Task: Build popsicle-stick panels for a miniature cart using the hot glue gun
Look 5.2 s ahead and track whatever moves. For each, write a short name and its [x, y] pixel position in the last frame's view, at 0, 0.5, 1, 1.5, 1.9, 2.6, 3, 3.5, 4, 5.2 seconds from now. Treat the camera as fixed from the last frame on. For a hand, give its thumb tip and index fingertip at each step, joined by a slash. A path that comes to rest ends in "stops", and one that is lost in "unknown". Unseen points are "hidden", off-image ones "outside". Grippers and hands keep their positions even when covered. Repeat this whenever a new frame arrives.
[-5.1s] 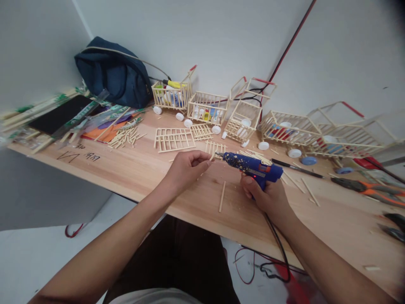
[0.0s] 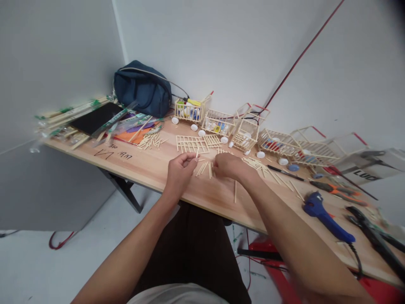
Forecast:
thin wooden stick: [196, 156] [201, 160] [217, 164] [217, 166] stops
short wooden stick: hidden [215, 168] [231, 162] [225, 164] stops
left hand: [198, 160]/[199, 157] [204, 163]/[203, 161] [219, 169]/[219, 166] [219, 170]/[220, 168] stops
right hand: [218, 171]/[217, 170] [222, 171]/[220, 174] [238, 165]/[236, 167] [231, 167]/[230, 169] [231, 168]/[229, 170] [230, 168]/[229, 171] [230, 169]/[229, 172] stops

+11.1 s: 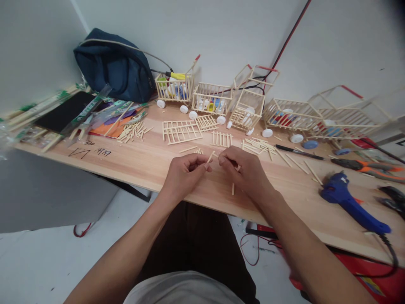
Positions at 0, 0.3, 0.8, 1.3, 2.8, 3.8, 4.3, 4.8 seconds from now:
thin wooden stick: [209, 160] [209, 160] [210, 160] [212, 172] hidden [210, 186] stops
short wooden stick: [217, 156] [217, 156] [218, 155] [219, 159] hidden [226, 170] stops
left hand: [210, 166]/[213, 165] [210, 166]/[213, 166] [211, 165]/[214, 163] [207, 170]/[206, 166] [214, 175]/[218, 169] [218, 168]/[220, 173] [222, 169]/[220, 172] [222, 166]/[221, 170]
right hand: [221, 159]/[224, 168] [221, 159]/[224, 167] [222, 159]/[224, 165] [225, 163]/[225, 168] [219, 170]/[223, 170] [247, 190]/[240, 179] [233, 195]/[226, 182] [231, 198]/[226, 182]

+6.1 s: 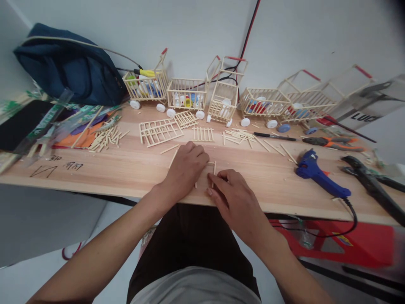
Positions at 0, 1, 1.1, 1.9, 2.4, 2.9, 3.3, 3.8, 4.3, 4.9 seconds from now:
blue hot glue gun: [313, 169] [341, 157] [315, 159] [255, 169] stops
right hand: [213, 190]/[207, 177] [291, 179]/[285, 177] [274, 179]/[268, 177] [251, 179]/[253, 191] [249, 179]/[256, 193] [250, 178]/[256, 192] [250, 177]/[258, 192] [249, 179]/[258, 193] stops

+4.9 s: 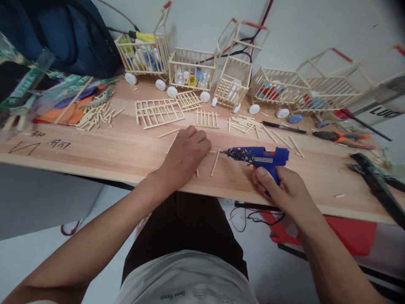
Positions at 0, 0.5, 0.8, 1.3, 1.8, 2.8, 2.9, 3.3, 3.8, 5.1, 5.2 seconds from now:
blue hot glue gun: [263, 160] [279, 162] [322, 150] [338, 164] [340, 166] [340, 166] [340, 166] [340, 166] [340, 166] hidden hidden
thin wooden stick: [197, 171] [197, 171] [197, 171] [197, 171] [197, 171] [197, 171] [197, 171] [197, 171] [197, 171] [195, 157] [194, 154]
short wooden stick: [212, 151] [211, 152] [212, 151] [212, 151] [212, 150] [211, 151] [211, 151] [211, 150] [212, 150] [204, 150] [203, 150]
left hand: [206, 148]/[205, 155] [207, 148]/[205, 154] [205, 148]/[205, 154] [206, 147]/[205, 154] [207, 147]/[205, 153] [209, 148]/[206, 153] [208, 148]/[205, 153] [208, 148]/[205, 153] [209, 149]/[205, 155] [199, 171]/[200, 172] [200, 167]/[202, 164]
right hand: [257, 170]/[264, 186] [268, 172]/[258, 184] [303, 164]/[317, 149] [328, 170]/[341, 160] [230, 180]/[223, 167] [216, 177]/[211, 163] stops

